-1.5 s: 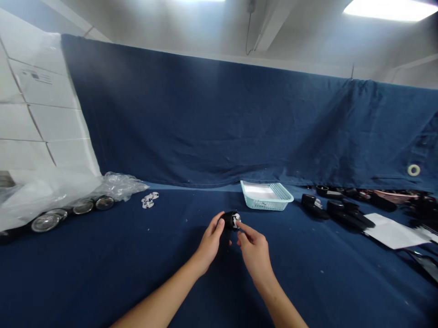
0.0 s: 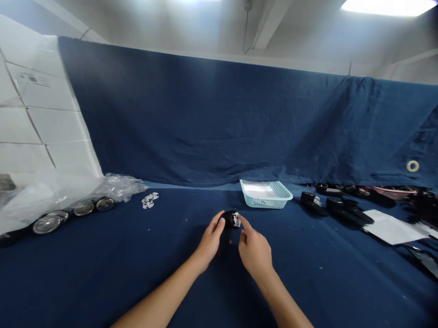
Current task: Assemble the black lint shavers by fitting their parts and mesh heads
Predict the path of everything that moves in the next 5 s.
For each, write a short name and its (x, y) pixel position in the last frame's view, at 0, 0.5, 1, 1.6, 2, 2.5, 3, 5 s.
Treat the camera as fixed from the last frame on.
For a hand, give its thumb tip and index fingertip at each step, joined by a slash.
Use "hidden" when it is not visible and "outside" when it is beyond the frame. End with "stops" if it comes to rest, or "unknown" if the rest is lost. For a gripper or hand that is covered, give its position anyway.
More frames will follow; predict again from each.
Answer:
right hand: (246, 235)/(238, 216) (246, 231)/(238, 223) (243, 231)/(234, 222) (242, 232)/(234, 220) (244, 224)/(241, 215) (241, 222)/(239, 216) (238, 221)/(237, 216) (122, 212)/(128, 204)

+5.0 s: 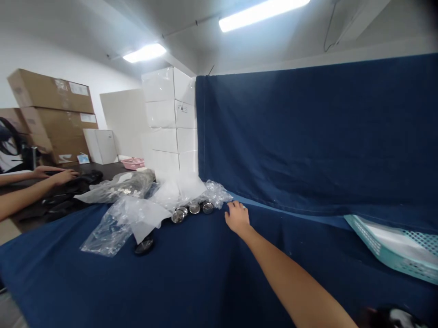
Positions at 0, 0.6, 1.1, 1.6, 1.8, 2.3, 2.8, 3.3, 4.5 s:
black lint shaver body: hidden hidden hidden (346, 310) (356, 323) outside outside outside outside
round metal mesh head: (208, 207) (206, 206) (206, 207) outside outside outside outside outside (433, 316)
white rotary blade: hidden hidden hidden (337, 270) (350, 279) (404, 291) (414, 306) (415, 305) hidden
right hand: (225, 213)/(227, 206) (200, 217)/(202, 207) (201, 221)/(200, 215) outside outside/(433, 302) outside outside outside outside/(419, 287)

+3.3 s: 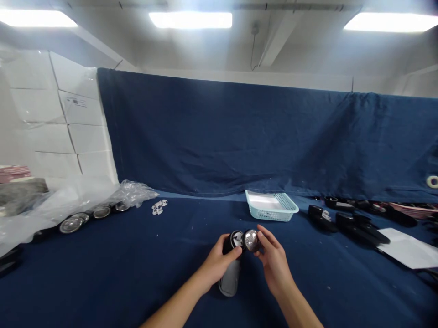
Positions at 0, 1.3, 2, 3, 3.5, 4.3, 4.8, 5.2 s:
black lint shaver body: (231, 267) (234, 273) (233, 267) (240, 268) (242, 263) (247, 246) (242, 243) (242, 244)
round metal mesh head: (251, 241) (243, 242) (236, 235) (232, 235) (233, 233) (229, 234) (224, 240) (223, 242)
left hand: (242, 248)/(237, 238) (247, 256)/(241, 238) (236, 241)/(238, 234) (235, 243)/(227, 220) (236, 243)/(229, 223) (232, 236)/(231, 230) (222, 229)/(228, 247) (221, 227)/(228, 249)
right hand: (259, 232)/(258, 227) (251, 232)/(244, 229) (251, 233)/(235, 231) (244, 239)/(227, 248) (245, 239)/(241, 230) (247, 240)/(248, 223) (242, 251)/(245, 224) (243, 250)/(243, 225)

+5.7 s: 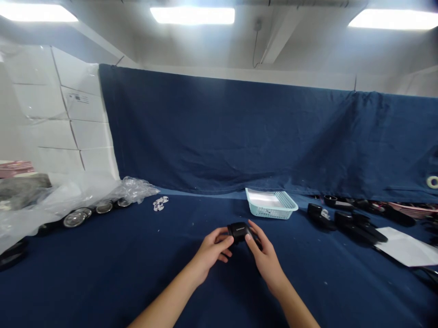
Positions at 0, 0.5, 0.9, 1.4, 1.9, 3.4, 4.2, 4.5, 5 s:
black lint shaver body: (246, 240) (247, 246) (247, 245) (246, 246) (256, 249) (235, 244) (237, 247) (242, 250) (246, 259)
round metal mesh head: (230, 233) (231, 237) (228, 235) (229, 288) (233, 284) (217, 241) (219, 246) (225, 244) (226, 245)
left hand: (234, 237)/(231, 231) (237, 248)/(234, 230) (231, 235)/(228, 225) (229, 234)/(230, 236) (253, 308)/(244, 273) (218, 225)/(224, 238) (221, 229)/(227, 245) (232, 241)/(229, 236) (235, 253)/(236, 242)
right hand: (248, 235)/(248, 221) (249, 233)/(248, 225) (248, 234)/(247, 225) (248, 234)/(248, 228) (257, 230)/(255, 228) (236, 248)/(238, 231) (238, 244)/(238, 232) (242, 240)/(242, 234) (245, 238)/(244, 237)

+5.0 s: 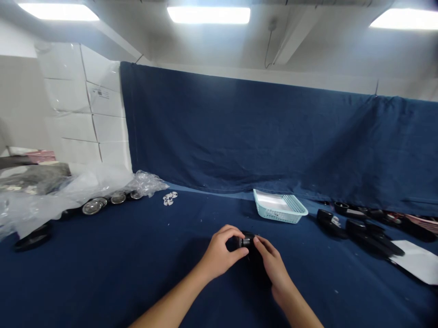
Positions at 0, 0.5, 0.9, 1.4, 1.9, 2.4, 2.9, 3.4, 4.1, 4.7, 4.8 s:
black lint shaver body: (255, 258) (254, 255) (255, 256) (256, 259) (249, 267) (254, 261) (256, 260) (258, 258) stops
round metal mesh head: (237, 242) (235, 238) (225, 246) (224, 228) (235, 229) (232, 242) (233, 243) (235, 247) (239, 254) stops
white rotary blade: hidden hidden (240, 238) (250, 231) (247, 232) (244, 232) (246, 232) stops
left hand: (245, 251)/(247, 240) (239, 235)/(234, 222) (234, 259)/(231, 240) (232, 233)/(230, 220) (240, 241)/(232, 240) (240, 246)/(244, 227) (241, 251)/(246, 231) (243, 255)/(248, 229) (249, 263)/(254, 235) (248, 264)/(251, 228) (248, 264)/(251, 228)
right hand: (255, 237)/(253, 236) (254, 237)/(252, 234) (256, 236)/(255, 234) (258, 236)/(247, 244) (249, 241)/(237, 249) (255, 238)/(242, 243) (257, 236)/(250, 235) (258, 236)/(252, 233) (262, 236)/(256, 232) stops

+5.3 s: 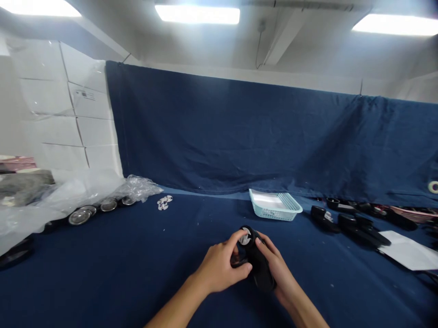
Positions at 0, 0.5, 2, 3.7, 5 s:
black lint shaver body: (258, 261) (254, 264) (245, 247) (256, 268) (251, 273)
round metal mesh head: (238, 260) (226, 235) (224, 241) (236, 244) (234, 246)
left hand: (248, 268)/(249, 232) (234, 240)/(229, 217) (236, 238)/(232, 233) (242, 247)/(245, 237) (238, 242)/(236, 228)
right hand: (258, 239)/(252, 231) (253, 239)/(246, 236) (246, 255)/(246, 231) (253, 240)/(245, 240) (246, 244)/(244, 237)

